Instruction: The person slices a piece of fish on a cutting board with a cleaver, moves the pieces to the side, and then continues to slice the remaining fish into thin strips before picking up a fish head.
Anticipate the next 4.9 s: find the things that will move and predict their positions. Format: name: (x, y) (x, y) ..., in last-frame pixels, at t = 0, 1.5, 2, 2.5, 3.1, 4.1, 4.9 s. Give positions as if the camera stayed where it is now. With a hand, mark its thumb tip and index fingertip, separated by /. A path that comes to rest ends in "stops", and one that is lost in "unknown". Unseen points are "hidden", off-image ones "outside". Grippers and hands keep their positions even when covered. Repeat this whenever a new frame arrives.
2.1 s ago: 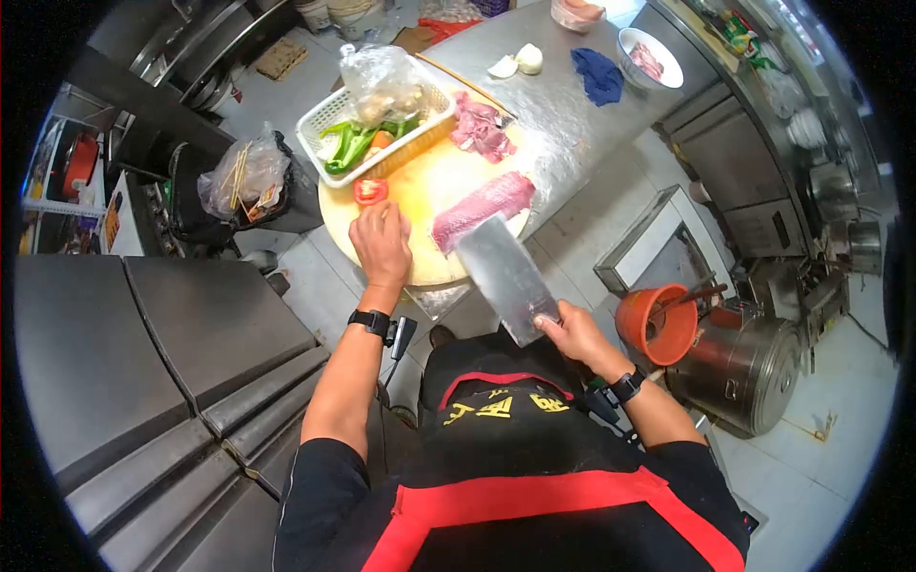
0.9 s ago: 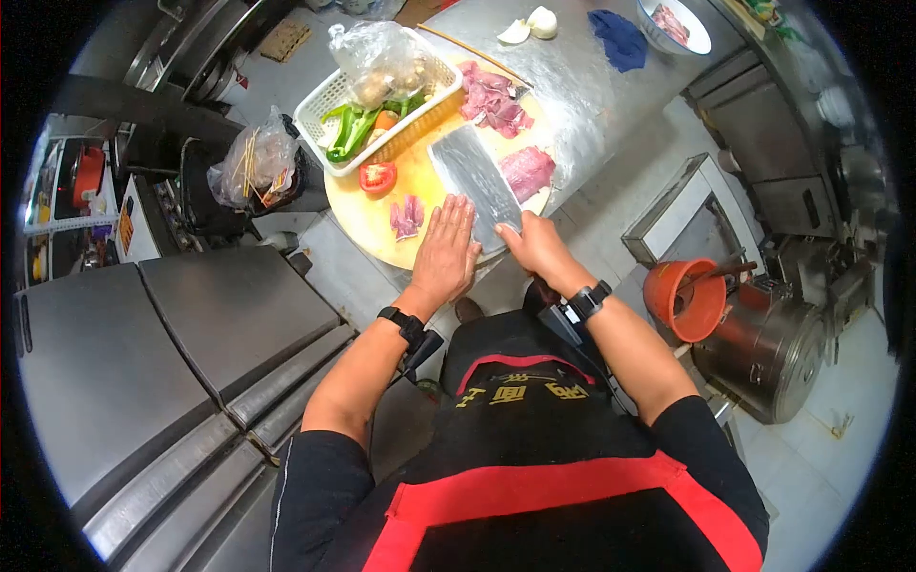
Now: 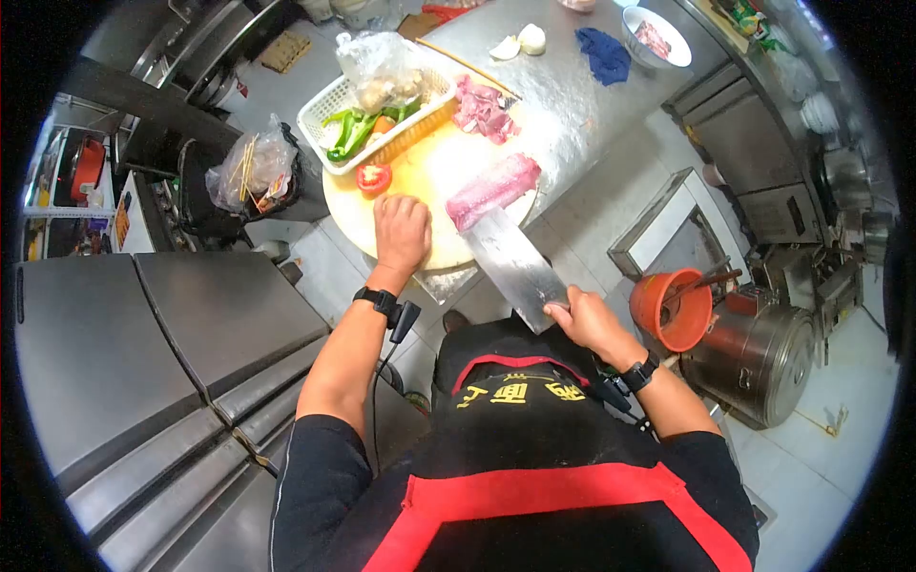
steel cleaver: (515, 269) (502, 213) (487, 196) (495, 220) (521, 259) (503, 195) (481, 169)
left hand: (428, 217)/(423, 211) (473, 240)/(468, 204) (470, 210)/(469, 200) (462, 221)/(466, 217) (439, 216)/(438, 212) (483, 217)/(486, 208) (467, 206)/(467, 206)
right hand: (548, 308)/(570, 304) (523, 248)/(540, 254) (509, 234)/(532, 234) (519, 259)/(537, 258) (555, 297)/(576, 296) (523, 236)/(540, 239) (503, 205)/(521, 205)

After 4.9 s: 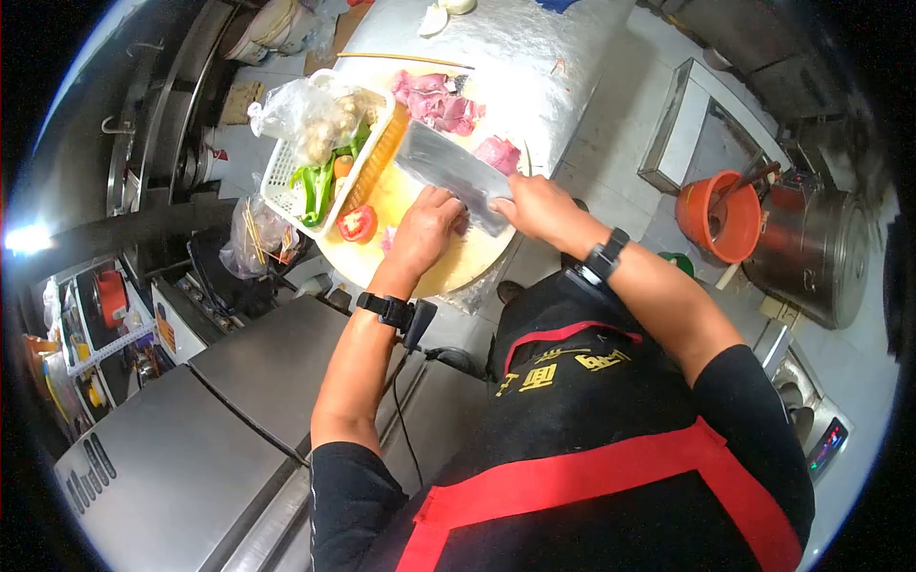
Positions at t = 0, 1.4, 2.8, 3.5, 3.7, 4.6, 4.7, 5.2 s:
steel cleaver: (455, 174) (502, 227) (526, 208) (518, 209) (502, 200) (489, 201) (467, 186) (533, 242)
left hand: (456, 222)/(456, 222) (441, 222)/(438, 218) (480, 229)/(467, 194) (481, 233)/(471, 199) (480, 231)/(470, 196) (475, 227)/(468, 217) (477, 235)/(472, 226) (457, 225)/(454, 220)
right hand: (493, 207)/(514, 195) (541, 262)/(563, 256) (563, 247)/(582, 254) (552, 243)/(573, 243) (542, 233)/(564, 232) (532, 228)/(552, 221) (508, 216)/(528, 207) (578, 271)/(601, 261)

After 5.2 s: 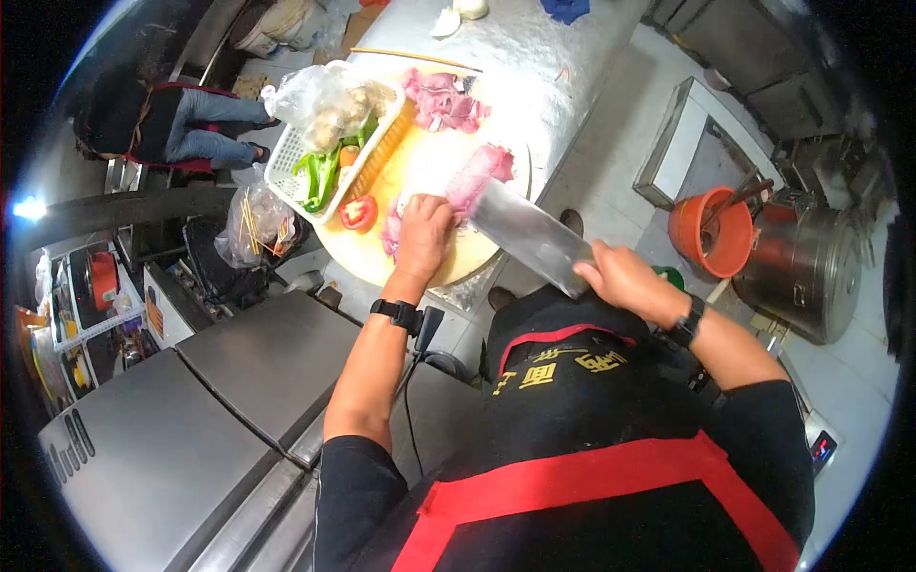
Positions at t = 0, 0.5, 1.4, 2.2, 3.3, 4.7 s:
steel cleaver: (531, 239) (526, 204) (485, 175) (499, 198) (543, 216) (507, 177)
left hand: (457, 218)/(455, 213) (444, 221)/(440, 209) (480, 210)/(480, 199) (476, 214)/(477, 205) (434, 226)/(425, 211) (482, 224)/(470, 189)
right hand: (574, 268)/(596, 260) (564, 243)/(587, 244) (527, 206)/(545, 203) (538, 228)/(557, 222) (588, 252)/(609, 246) (551, 203)/(573, 196)

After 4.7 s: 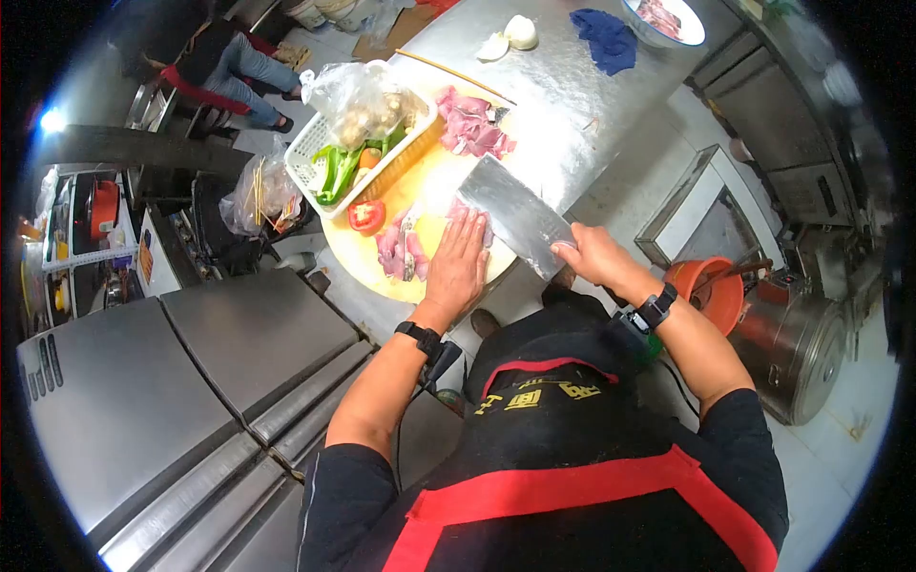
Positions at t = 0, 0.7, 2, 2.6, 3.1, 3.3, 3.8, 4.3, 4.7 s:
steel cleaver: (517, 216) (506, 206) (524, 233) (564, 257) (508, 221) (493, 220) (515, 234) (575, 193) (591, 202)
pink fish fillet: (469, 217) (469, 217) (469, 217) (469, 217) (469, 217) (469, 217) (469, 217) (478, 190) (503, 216)
left hand: (482, 255)/(479, 219) (483, 250)/(477, 214) (477, 229)/(471, 224) (446, 235)/(440, 227) (447, 225)/(443, 228) (449, 221)/(444, 225) (403, 215)/(399, 214) (486, 202)/(464, 198) (500, 207)/(482, 201)
right hand: (552, 250)/(574, 246) (544, 234)/(564, 228) (564, 262)/(589, 258) (609, 280)/(629, 269) (557, 243)/(573, 236) (538, 245)/(554, 237) (564, 261)/(584, 254) (615, 234)/(629, 237) (623, 246)/(629, 253)

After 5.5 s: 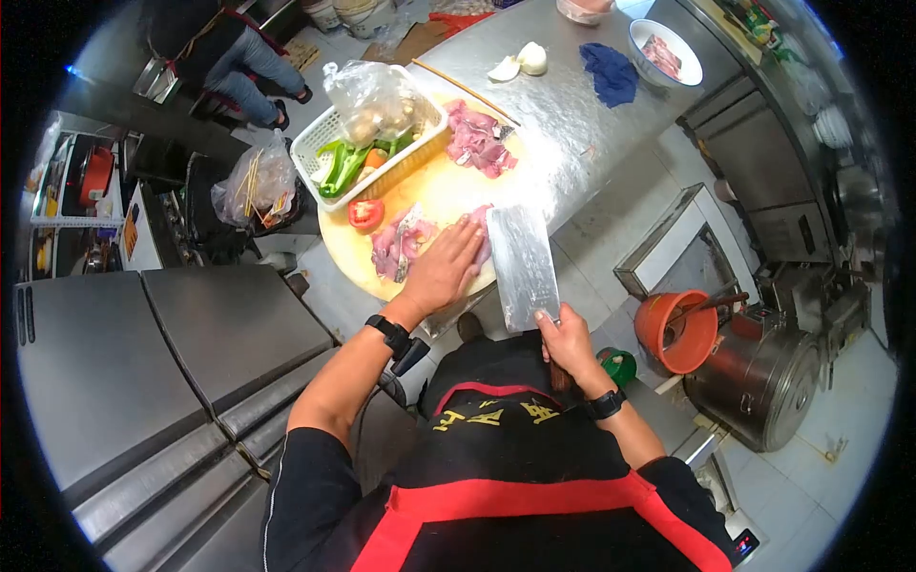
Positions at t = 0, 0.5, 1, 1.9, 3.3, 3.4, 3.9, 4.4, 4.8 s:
steel cleaver: (524, 267) (520, 254) (516, 229) (514, 249) (511, 266) (492, 244) (542, 257) (528, 242) (513, 220)
left hand: (475, 266)/(480, 232) (477, 268)/(482, 230) (475, 271)/(487, 237) (479, 266)/(491, 233) (474, 269)/(475, 257) (473, 269)/(474, 259) (472, 252)/(469, 231) (488, 256)/(485, 222) (488, 255)/(486, 220)
right hand: (536, 314)/(542, 320) (537, 299)/(552, 308) (528, 272)/(529, 279) (534, 288)/(547, 287) (541, 308)/(562, 305) (524, 286)/(544, 283) (567, 304)/(583, 306) (553, 284)/(571, 291) (538, 259)/(557, 262)

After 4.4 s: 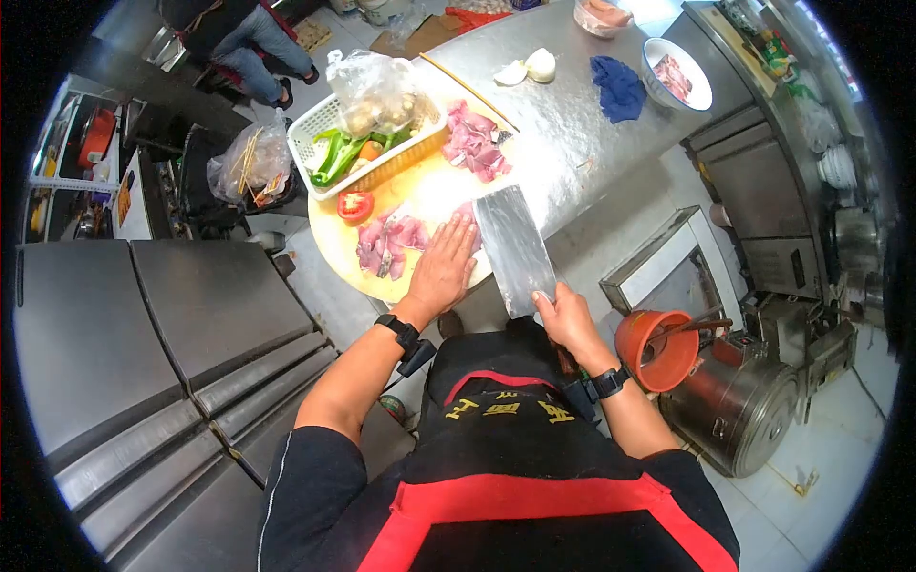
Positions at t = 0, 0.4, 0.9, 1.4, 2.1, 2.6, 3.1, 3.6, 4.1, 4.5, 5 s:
steel cleaver: (514, 250) (501, 226) (496, 225) (490, 220) (537, 272) (525, 251) (525, 244) (522, 246) (519, 239) (488, 211) (531, 275)
left hand: (472, 260)/(473, 227) (472, 259)/(474, 224) (472, 261)/(478, 232) (470, 257)/(472, 229) (446, 236)/(440, 216) (481, 246)/(477, 208) (480, 245)/(476, 208) (481, 251)/(477, 211) (467, 226)/(469, 220) (460, 236)/(465, 232) (441, 257)/(444, 248)
right hand: (534, 294)/(552, 304) (522, 269)/(541, 273) (521, 261)/(540, 265) (517, 261)/(534, 262) (559, 314)/(577, 318) (549, 283)/(556, 292) (549, 277)/(556, 283) (548, 271)/(555, 276) (546, 273)/(562, 274) (514, 249)/(534, 250) (561, 311)/(581, 314)

